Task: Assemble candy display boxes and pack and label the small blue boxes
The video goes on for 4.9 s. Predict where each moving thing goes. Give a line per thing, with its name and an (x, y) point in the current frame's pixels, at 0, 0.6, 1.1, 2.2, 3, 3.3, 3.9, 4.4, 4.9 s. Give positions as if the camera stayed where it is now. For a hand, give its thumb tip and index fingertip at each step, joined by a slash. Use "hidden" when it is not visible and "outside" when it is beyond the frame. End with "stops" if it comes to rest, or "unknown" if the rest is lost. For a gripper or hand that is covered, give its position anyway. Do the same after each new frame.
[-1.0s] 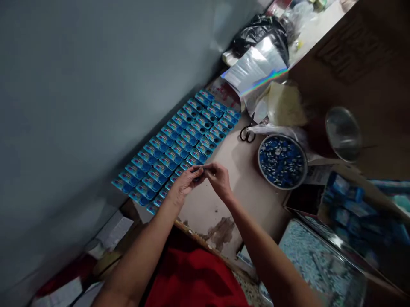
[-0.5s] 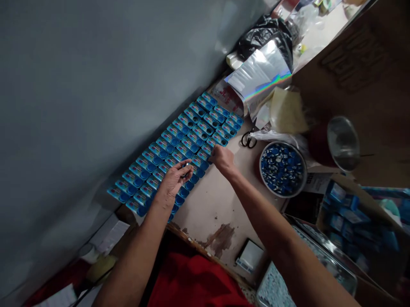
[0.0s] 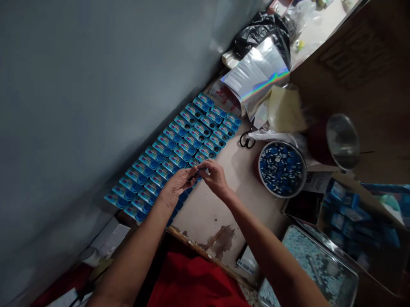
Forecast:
handful of small blue caps: (189, 171) (193, 167) (206, 181) (210, 142) (208, 140) (208, 144) hidden hidden hidden
right hand: (199, 169)/(195, 168) (213, 153)/(215, 149) (208, 173)/(206, 169) (226, 135)/(228, 133) (222, 144)/(224, 137) (215, 145)/(215, 141) (219, 146)/(218, 147) (231, 149)/(233, 148) (272, 173)/(272, 169)

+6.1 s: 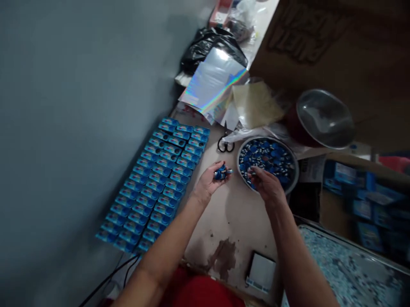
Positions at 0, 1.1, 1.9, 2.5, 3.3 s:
handful of blue and white caps: hidden (146, 166) (159, 159) (164, 165) (154, 168)
right hand: (254, 169)/(253, 169) (188, 130)/(190, 129) (178, 142)/(180, 140) (168, 157)/(165, 156) (177, 151)/(178, 146)

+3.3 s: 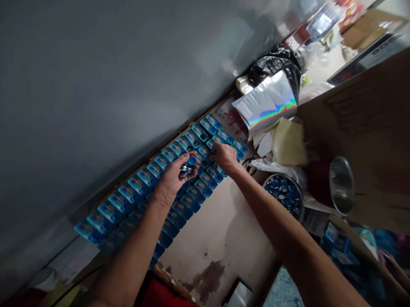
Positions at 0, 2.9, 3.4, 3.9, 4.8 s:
handful of blue and white caps: (187, 168) hidden (174, 172) (175, 175) (176, 181)
right hand: (211, 154)/(212, 150) (198, 151)/(197, 150) (198, 141)/(198, 134) (191, 155)/(188, 154) (179, 181)/(175, 182)

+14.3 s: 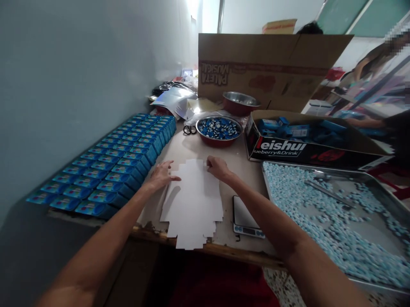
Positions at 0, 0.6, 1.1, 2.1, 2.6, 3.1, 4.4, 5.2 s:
white and blue cardboard display box blank: (192, 202) (198, 220) (202, 247) (201, 253) (207, 252) hidden (199, 253) (212, 259)
left hand: (180, 179)/(174, 162) (175, 182)/(179, 172) (183, 199)/(187, 199) (188, 200)/(187, 189) (185, 203)/(183, 189) (168, 213)/(160, 197) unknown
right hand: (209, 170)/(209, 165) (218, 184)/(213, 177) (205, 197)/(202, 196) (193, 188)/(196, 189) (189, 200)/(189, 201) unknown

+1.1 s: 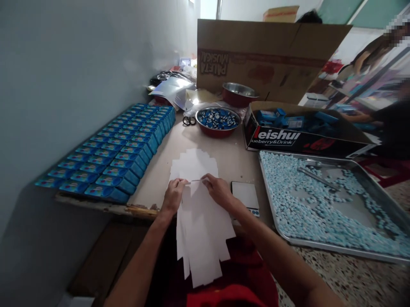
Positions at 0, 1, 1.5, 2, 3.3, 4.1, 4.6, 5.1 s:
white and blue cardboard display box blank: (202, 227) (201, 232) (207, 231) hidden (199, 231) (211, 235) (215, 238) (209, 213)
left hand: (185, 183)/(189, 184) (189, 184)/(188, 175) (187, 187)/(184, 174) (172, 194)/(163, 181) unknown
right hand: (205, 182)/(202, 181) (194, 174)/(197, 176) (190, 185)/(190, 186) unknown

